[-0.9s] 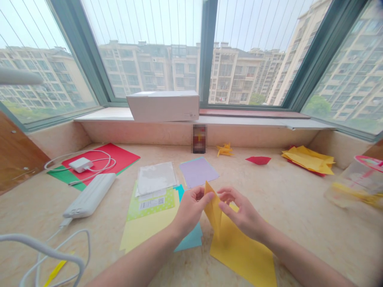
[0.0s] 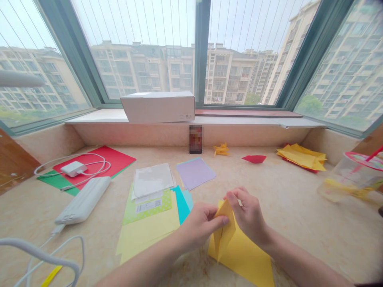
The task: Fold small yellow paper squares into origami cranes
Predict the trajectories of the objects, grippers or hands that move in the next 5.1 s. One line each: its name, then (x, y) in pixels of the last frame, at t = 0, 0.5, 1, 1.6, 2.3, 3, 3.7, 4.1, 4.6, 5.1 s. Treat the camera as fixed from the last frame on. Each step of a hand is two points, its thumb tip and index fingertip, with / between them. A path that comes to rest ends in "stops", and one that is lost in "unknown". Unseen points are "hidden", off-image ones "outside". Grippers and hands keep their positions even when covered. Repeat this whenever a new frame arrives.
folded yellow origami paper: (223, 226) (223, 226) (220, 225) (218, 222) (217, 230) (217, 231) (214, 234) (219, 202) (218, 201) (221, 211)
left hand: (231, 220)/(228, 231) (229, 220)/(224, 229) (230, 218)/(228, 226) (227, 213)/(228, 217) (223, 205)/(224, 221) (225, 206)/(224, 224) (228, 224)/(228, 228) (224, 211)/(222, 207) (215, 203)/(211, 191) (217, 226)/(223, 220)
right hand: (228, 194)/(227, 205) (226, 191)/(223, 182) (224, 192)/(218, 204) (225, 197)/(221, 190) (223, 203)/(218, 195) (223, 203)/(220, 199) (220, 206)/(221, 212) (233, 187)/(234, 194) (229, 203)/(228, 200) (227, 210)/(224, 213)

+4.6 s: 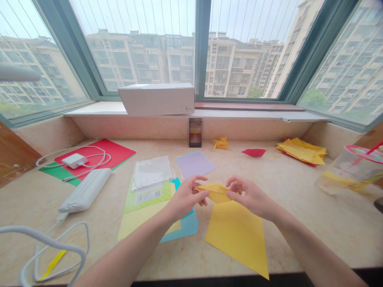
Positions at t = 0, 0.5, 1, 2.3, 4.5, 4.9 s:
folded yellow origami paper: (216, 192) (218, 202) (217, 201) (213, 201) stops
left hand: (212, 194)/(210, 183) (215, 216)/(221, 210) (215, 207)/(218, 212) (210, 203)/(209, 209) (209, 216)/(218, 215) (207, 215)/(217, 210)
right hand: (227, 194)/(226, 192) (225, 201)/(222, 203) (221, 206)/(218, 210) (218, 204)/(216, 201) (218, 198)/(214, 199) (218, 199)/(213, 205)

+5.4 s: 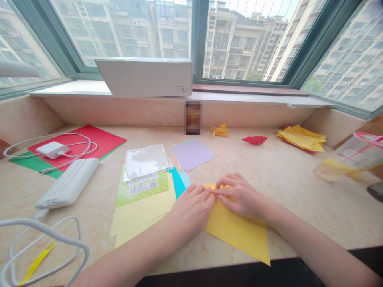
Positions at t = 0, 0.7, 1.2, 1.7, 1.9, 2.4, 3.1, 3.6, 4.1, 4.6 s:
folded yellow origami paper: (213, 189) (215, 188) (214, 190) (214, 193) (214, 195) (218, 190) (216, 198) (217, 195) (215, 191) (215, 191)
left hand: (209, 206)/(215, 202) (210, 204)/(212, 202) (213, 204)/(210, 203) (208, 194)/(214, 196) (208, 194)/(216, 187) (209, 192)/(214, 193) (214, 208)/(211, 212) (211, 194)/(216, 187) (210, 197)/(214, 193) (211, 195)/(214, 197)
right hand: (221, 196)/(211, 196) (221, 198)/(212, 194) (221, 198)/(216, 199) (220, 189)/(214, 184) (218, 189)/(214, 187) (224, 191)/(221, 192) (225, 205)/(221, 210) (224, 190)/(217, 190) stops

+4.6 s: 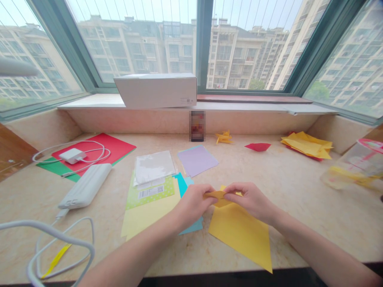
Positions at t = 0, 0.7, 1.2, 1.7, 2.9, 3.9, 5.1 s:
folded yellow origami paper: (220, 196) (222, 199) (218, 198) (222, 193) (221, 187) (227, 208) (226, 201)
left hand: (216, 200)/(218, 202) (214, 200)/(217, 201) (216, 204)/(217, 206) (215, 199)/(215, 203) (219, 191)/(219, 194) (223, 214)/(221, 220) (224, 216)/(226, 212)
right hand: (225, 196)/(221, 195) (224, 197)/(217, 194) (224, 202)/(214, 197) (216, 159)/(208, 160) (223, 188)/(223, 187) (232, 213)/(231, 217) (228, 197)/(225, 198)

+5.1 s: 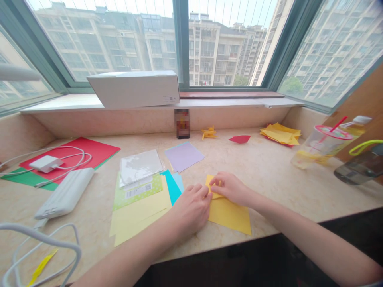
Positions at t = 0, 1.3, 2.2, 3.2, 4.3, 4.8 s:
folded yellow origami paper: (211, 191) (211, 192) (213, 193) (205, 170) (194, 175) (203, 173)
left hand: (210, 205)/(212, 201) (210, 194)/(209, 197) (206, 195)/(210, 196) (200, 176)/(203, 179) (199, 176)/(199, 169) (196, 179)/(200, 176)
right hand: (213, 187)/(211, 189) (213, 191)/(210, 192) (217, 195)/(213, 198) (213, 167)/(209, 160) (204, 180)/(200, 178) (202, 179)/(200, 176)

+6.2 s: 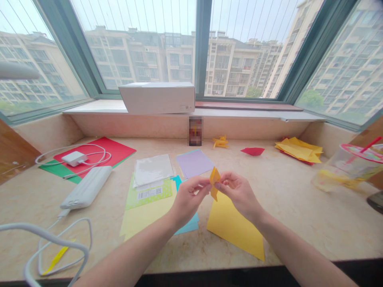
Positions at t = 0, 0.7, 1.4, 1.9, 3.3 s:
folded yellow origami paper: (215, 183) (212, 180) (209, 177) (208, 176) (214, 182)
left hand: (212, 186)/(216, 183) (211, 186)/(214, 185) (211, 186)/(213, 185) (208, 185)/(214, 182) (212, 182)/(208, 179)
right hand: (215, 184)/(218, 183) (215, 183)/(216, 184) (215, 187)/(210, 183) (212, 188)/(210, 183) (216, 181)/(219, 178)

